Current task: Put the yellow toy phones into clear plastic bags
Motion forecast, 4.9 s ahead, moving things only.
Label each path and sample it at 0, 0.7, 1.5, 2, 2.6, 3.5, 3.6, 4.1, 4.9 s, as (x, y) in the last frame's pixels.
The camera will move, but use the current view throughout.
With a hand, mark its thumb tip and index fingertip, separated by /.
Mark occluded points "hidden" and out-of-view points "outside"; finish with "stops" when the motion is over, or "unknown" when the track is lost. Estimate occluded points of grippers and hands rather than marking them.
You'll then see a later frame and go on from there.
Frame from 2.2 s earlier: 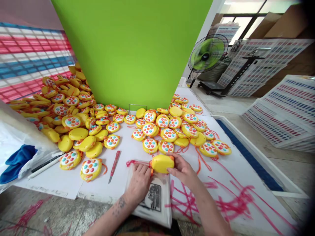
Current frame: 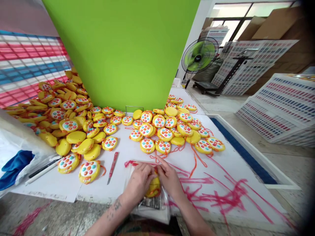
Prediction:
yellow toy phone: (153, 186) (152, 194) (153, 187) (155, 189) (160, 188) (159, 186) (160, 186) (162, 185) (219, 139)
clear plastic bag: (149, 190) (152, 192) (152, 185) (152, 187) (155, 187) (155, 184) (156, 183) (157, 185) (222, 140)
left hand: (153, 173)/(153, 176) (147, 172)/(148, 173) (146, 166)/(146, 171) (148, 167)/(150, 161) (148, 167)/(151, 166) (148, 168)/(151, 170) (148, 168)/(151, 167) (144, 171)/(145, 174) (149, 169)/(147, 175)
right hand: (158, 166)/(156, 156) (162, 161)/(164, 151) (158, 170)/(153, 159) (150, 166)/(145, 155) (189, 158)/(194, 154) (164, 168)/(162, 165) (169, 167)/(167, 165) (174, 171)/(171, 173) (242, 146)/(252, 140)

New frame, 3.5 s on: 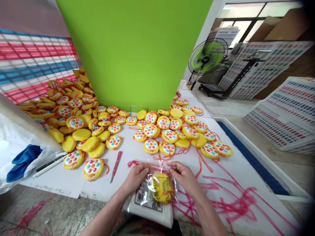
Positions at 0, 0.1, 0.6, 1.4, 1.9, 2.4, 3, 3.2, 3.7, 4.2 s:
yellow toy phone: (162, 187) (163, 187) (165, 187) (227, 142) hidden hidden hidden hidden hidden hidden
yellow toy phone: (209, 151) (209, 151) (209, 151) (209, 151) (204, 153) (207, 160) (183, 164) (175, 166) (162, 160) (172, 167)
clear plastic bag: (158, 185) (159, 184) (160, 186) (230, 144) hidden hidden hidden hidden hidden hidden
left hand: (151, 168)/(154, 171) (151, 168)/(154, 167) (148, 171)/(148, 174) (153, 170)/(150, 176) (152, 170)/(151, 177) (153, 172)/(153, 173) (153, 174)/(153, 170) (154, 175)/(156, 172) (157, 181)/(163, 172) (154, 176)/(153, 172)
right hand: (168, 169)/(166, 167) (173, 169)/(170, 167) (178, 173)/(175, 175) (252, 151)/(264, 146) (203, 157)/(205, 150) (202, 160)/(207, 153) (186, 171)/(183, 157) (179, 173)/(175, 158) (164, 165)/(163, 153) (176, 173)/(172, 160)

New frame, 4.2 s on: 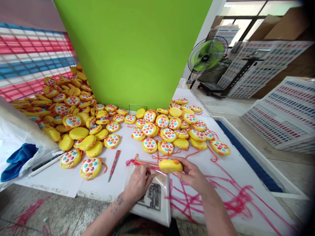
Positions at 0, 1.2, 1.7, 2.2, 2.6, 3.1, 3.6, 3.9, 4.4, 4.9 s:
yellow toy phone: (170, 166) (152, 176) (150, 199) (151, 190) (152, 194) (155, 190) (155, 190) (154, 189) (156, 186) (156, 186)
clear plastic bag: (150, 193) (149, 191) (149, 193) (150, 187) (151, 190) (152, 187) stops
thin pink backing strip: hidden hidden hidden hidden hidden (170, 158) (199, 169) hidden hidden hidden
left hand: (152, 175)/(151, 171) (149, 171)/(150, 171) (152, 171)/(151, 175) (145, 167)/(147, 168) (149, 169)/(152, 171) (147, 168)/(151, 168) (147, 168)/(150, 167) (148, 170)/(151, 168) (143, 170)/(144, 171) unknown
right hand: (174, 172)/(170, 159) (161, 162)/(157, 161) (161, 163)/(156, 154) (166, 164)/(161, 154) (150, 168)/(144, 157) (178, 156)/(181, 151) (201, 160)/(202, 156) (161, 169)/(159, 166) (171, 172)/(166, 171) (173, 170)/(169, 172)

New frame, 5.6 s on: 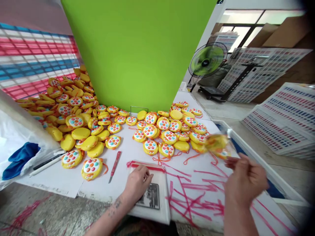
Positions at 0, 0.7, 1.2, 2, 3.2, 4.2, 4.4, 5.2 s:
yellow toy phone: (151, 147) (145, 151) (160, 158) (151, 172) (152, 184) (150, 190) (150, 188) (152, 191)
clear plastic bag: (150, 193) (150, 193) (150, 193) (149, 195) (148, 191) (149, 187) (149, 186) (151, 188)
left hand: (150, 175)/(149, 178) (148, 173)/(148, 171) (148, 173)/(148, 172) (149, 175)/(153, 174) (151, 172)/(152, 175) (143, 166)/(144, 171) (143, 165)/(144, 170) unknown
right hand: (240, 159)/(234, 155) (144, 157)/(141, 146) (157, 161)/(156, 152) (151, 164)/(147, 161) (160, 168)/(156, 157) (161, 170)/(156, 159) (158, 168)/(154, 158) (154, 166)/(149, 158)

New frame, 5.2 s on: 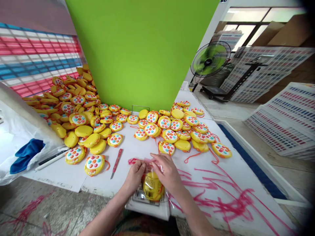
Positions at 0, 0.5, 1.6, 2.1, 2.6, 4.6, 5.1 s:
thin pink backing strip: hidden (151, 161) (182, 164) hidden hidden hidden hidden
right hand: (155, 162)/(150, 155) (154, 160)/(151, 149) (193, 162)/(190, 160) unknown

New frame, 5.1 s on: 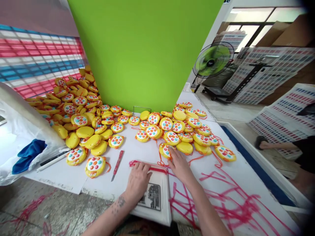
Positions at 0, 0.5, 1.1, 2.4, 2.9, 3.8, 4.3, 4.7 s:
yellow toy phone: (166, 151) (168, 159) (178, 155) (152, 175) (153, 199) (157, 188) (157, 189) (160, 191)
clear plastic bag: (150, 194) (152, 193) (151, 191) (150, 188) (153, 194) (156, 185) (156, 187) (158, 188)
left hand: (150, 173)/(152, 171) (151, 174)/(150, 174) (150, 172)/(151, 165) (149, 171)/(150, 172) (152, 173)/(155, 176) (151, 166)/(152, 168) (154, 168)/(157, 168) (156, 170)/(162, 170)
right hand: (170, 159)/(168, 147) (166, 164)/(170, 152) (179, 160)/(183, 150) (162, 165)/(158, 162) (162, 164)/(160, 153) (164, 171)/(159, 162) (157, 168)/(151, 157) (160, 164)/(156, 159)

